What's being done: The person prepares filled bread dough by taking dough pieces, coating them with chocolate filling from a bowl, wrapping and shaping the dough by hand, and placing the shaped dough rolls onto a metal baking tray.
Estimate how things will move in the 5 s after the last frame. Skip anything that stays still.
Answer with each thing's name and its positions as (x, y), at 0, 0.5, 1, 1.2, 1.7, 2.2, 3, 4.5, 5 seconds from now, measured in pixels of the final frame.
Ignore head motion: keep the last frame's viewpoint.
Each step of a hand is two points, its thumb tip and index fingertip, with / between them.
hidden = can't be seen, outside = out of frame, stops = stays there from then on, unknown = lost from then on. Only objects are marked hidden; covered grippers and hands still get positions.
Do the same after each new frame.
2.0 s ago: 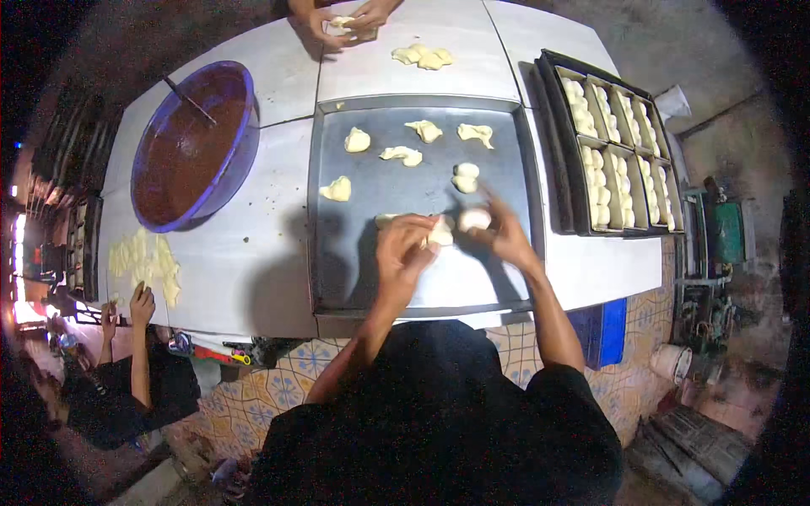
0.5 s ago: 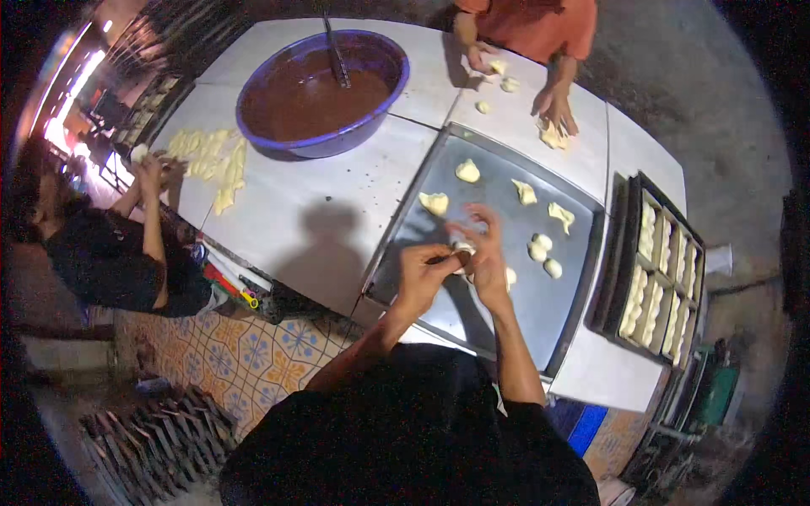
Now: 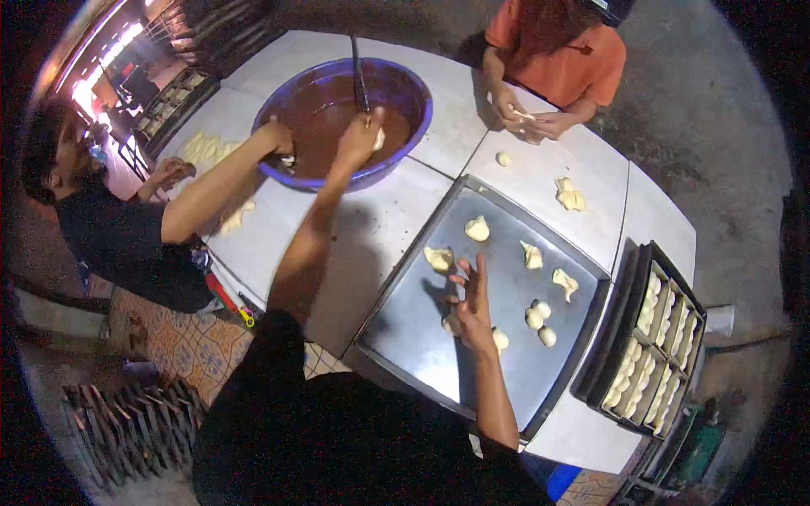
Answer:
small pale dough piece: (377, 138) (430, 216) (464, 334) (482, 354) (511, 372) (554, 325) (557, 331) stops
small pale dough piece: (566, 282) (566, 282) (566, 282) (566, 282) (566, 282) (566, 282) (469, 323) (455, 303) (470, 338)
left hand: (376, 108)/(371, 122) (407, 163)/(422, 195) (457, 326)/(464, 312) (468, 334)/(470, 332) (485, 359)/(496, 328) (411, 301)/(418, 297) (463, 319)/(466, 311) (453, 294)/(464, 286) (469, 329)/(466, 323)
right hand: (460, 300)/(480, 254) (463, 287)/(466, 268) (467, 336)/(469, 320) (471, 346)/(482, 327) (498, 362)/(501, 340) (559, 330)/(559, 313) (483, 311)/(477, 298) (450, 321)/(462, 299) (472, 340)/(475, 323)

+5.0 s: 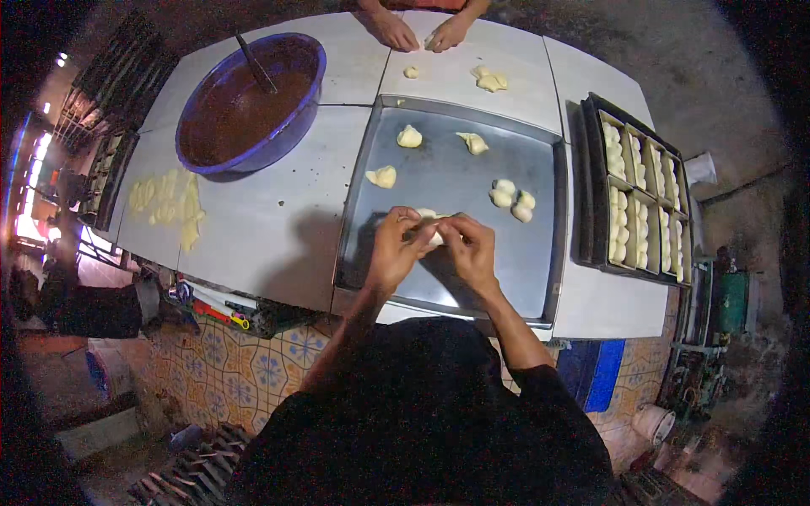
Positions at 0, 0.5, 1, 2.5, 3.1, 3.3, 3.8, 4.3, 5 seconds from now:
small pale dough piece: (434, 231) (453, 180) stops
small pale dough piece: (473, 143) (473, 143) (464, 153) (319, 134) (416, 222) (419, 229) (446, 179) (456, 165) (456, 165)
small pale dough piece: (381, 177) (381, 177) (381, 177) (381, 177) (381, 177) (381, 177) (381, 177) (381, 175) (400, 218)
left hand: (431, 226)/(427, 223) (397, 207)/(393, 191) (400, 210)/(405, 204) (280, 101)/(328, 118) (408, 221)/(414, 218) (419, 224)/(421, 225) (409, 229)/(394, 195) (355, 219)/(356, 217) (389, 214)/(400, 209)
right hand: (438, 234)/(434, 217) (456, 191)/(447, 172) (453, 153)/(457, 147) (406, 182)/(401, 169) (423, 218)/(420, 203) (426, 229)/(422, 217) (448, 186)/(446, 168) (391, 181)/(392, 165) (391, 214)/(388, 184)

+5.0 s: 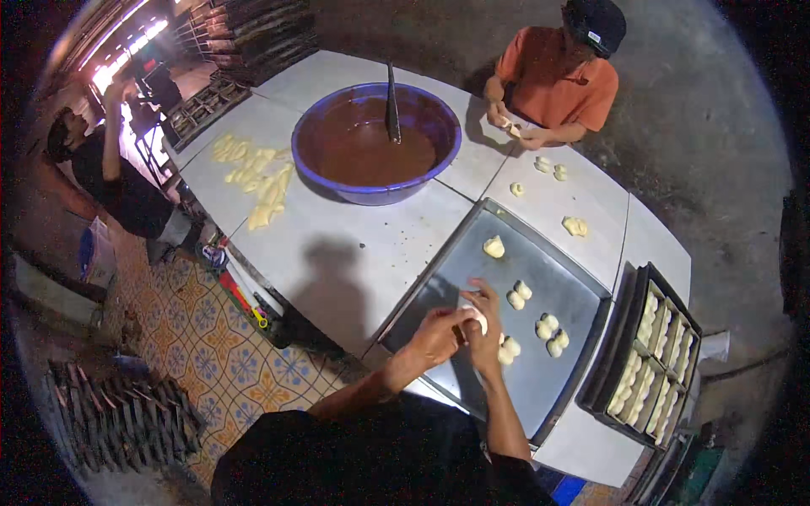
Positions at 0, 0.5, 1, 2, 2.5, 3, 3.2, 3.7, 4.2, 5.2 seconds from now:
small pale dough piece: (475, 318) (412, 140) (463, 255) (471, 339) (494, 286) stops
small pale dough piece: (494, 248) (494, 248) (494, 248) (494, 248) (498, 246) (467, 301) (479, 312) (431, 166) (445, 222) (468, 340)
left hand: (462, 307)/(471, 307) (407, 133)/(402, 154) (425, 195)/(465, 233) (471, 328)/(471, 314) (433, 292)/(432, 288) (456, 296)/(459, 291) (468, 310)/(475, 304) (423, 141)/(425, 158) (432, 176)/(436, 211) (471, 329)/(469, 311)
right hand: (467, 310)/(474, 284) (473, 314)/(489, 273) (486, 284)/(476, 276) (471, 326)/(469, 309) (506, 254)/(506, 241) (466, 295)/(464, 283) (480, 297)/(482, 282) (497, 308)/(505, 272) (485, 295)/(487, 279) (474, 326)/(484, 304)

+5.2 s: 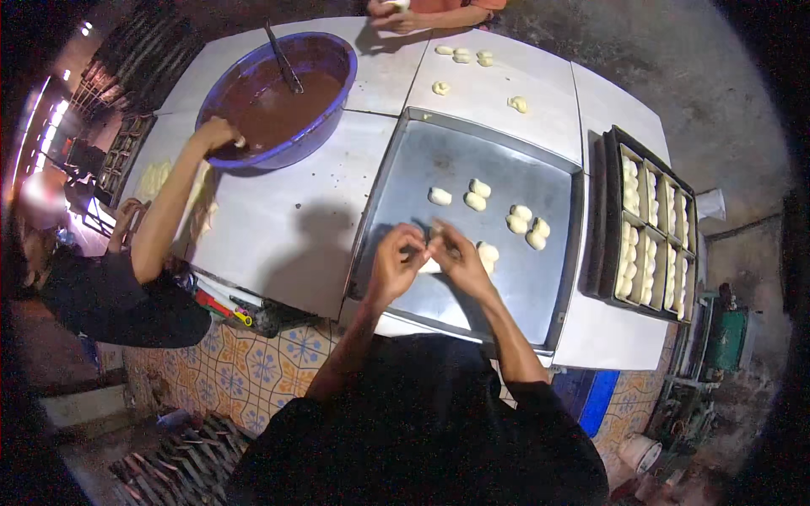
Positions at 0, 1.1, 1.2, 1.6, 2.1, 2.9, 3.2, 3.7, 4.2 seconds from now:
small pale dough piece: (475, 201) (478, 198) (498, 209) stops
small pale dough piece: (480, 188) (483, 187) (487, 190) (503, 201) stops
small pale dough piece: (430, 262) (448, 189) (456, 190) (442, 183) (453, 186) stops
large clump of dough: (205, 209) (205, 209) (205, 209) (205, 209) (205, 209) (205, 209) (205, 209) (208, 196) (261, 239)
left hand: (431, 249)/(422, 231) (443, 199)/(451, 183) (445, 201)/(452, 183) (437, 200)/(426, 154) (380, 266)/(365, 240) (326, 239)/(314, 226) (206, 221)/(196, 232) (211, 227)/(215, 217) (252, 254)/(265, 243)
right hand: (433, 245)/(437, 218) (476, 205)/(474, 188) (488, 213)/(485, 191) (448, 213)/(458, 169) (438, 213)/(441, 180) (365, 230)/(362, 220) (295, 238)/(290, 229) (206, 194)/(212, 177) (268, 219)/(267, 208)

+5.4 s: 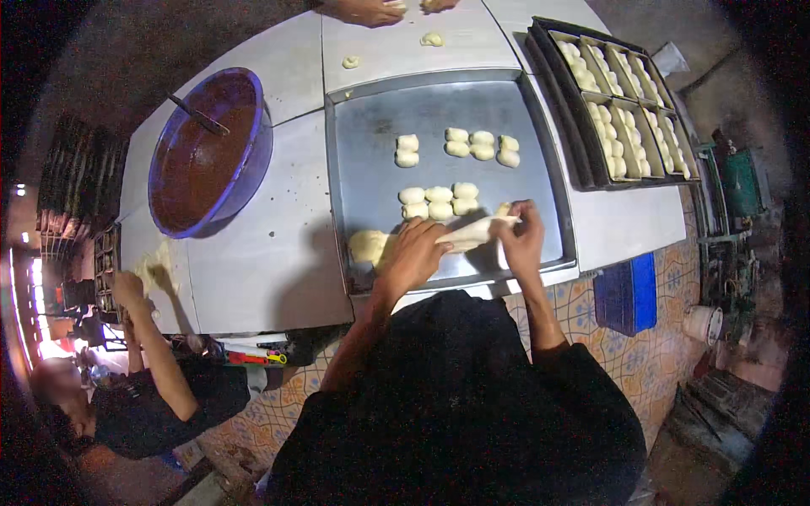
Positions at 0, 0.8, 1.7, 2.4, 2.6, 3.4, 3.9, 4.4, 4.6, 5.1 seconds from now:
large clump of dough: (386, 245) (388, 244) (386, 244) (389, 244) (398, 232) (392, 236) (386, 237) (387, 234) (382, 232) (375, 233)
torn scrap of dough: (504, 215) (613, 227) (499, 187) stops
dough scrap with a tail: hidden (455, 243) (480, 233) stops
torn scrap of dough: hidden hidden hidden (432, 226) (428, 210) (433, 111) stops
stretchy piece of dough: hidden hidden hidden hidden hidden (389, 210) (486, 126) (531, 90) (548, 97) (413, 88)
left hand: (446, 247)/(446, 228) (437, 256)/(435, 231) (420, 258)/(400, 233) (415, 249)/(407, 246) (422, 236)/(414, 221) (389, 218)/(387, 200) (382, 227)/(380, 223) (369, 232)/(375, 226) (372, 230)/(367, 214) (349, 190)/(362, 197)
right hand: (498, 218)/(508, 212) (604, 231)/(600, 190) (536, 200)/(537, 185) (437, 231)/(433, 220) (436, 211)/(435, 201) (387, 214)/(376, 185) (476, 118)/(472, 104) (580, 31)/outside (618, 31)/outside (411, 58)/(406, 14)

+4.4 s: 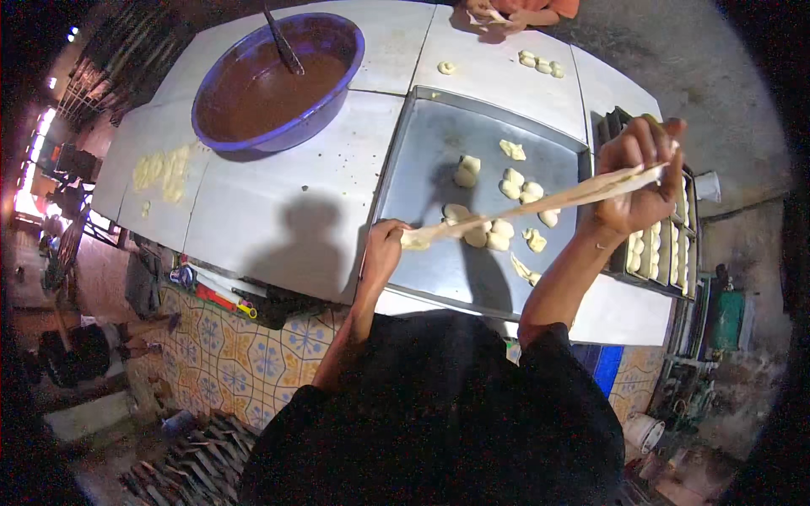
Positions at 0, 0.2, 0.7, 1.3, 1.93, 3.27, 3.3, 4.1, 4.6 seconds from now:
large clump of dough: (413, 238) (414, 234) (417, 233) (410, 228) (409, 229) (448, 196) (445, 194) (341, 199) (404, 213)
stretchy piece of dough: (629, 178) (643, 191) (560, 133) (625, 163) (447, 145) stops
torn scrap of dough: hidden hidden hidden (355, 193) (390, 194) hidden hidden (399, 205) hidden
left hand: (399, 230)/(406, 226) (409, 229)/(407, 212) (418, 183)/(422, 195) (335, 175)/(351, 187) (396, 198)/(397, 183) (414, 208)/(380, 168) (429, 216)/(406, 175) (329, 192)/(339, 172) (377, 199)/(391, 181)
right hand: (678, 154)/(676, 122) (706, 171)/(709, 143) (560, 107)/(568, 70) (670, 148)/(676, 115) (413, 205)/(410, 204) (435, 191)/(439, 178) (435, 187)/(439, 177) (430, 207)/(432, 183) (429, 197)/(428, 191)

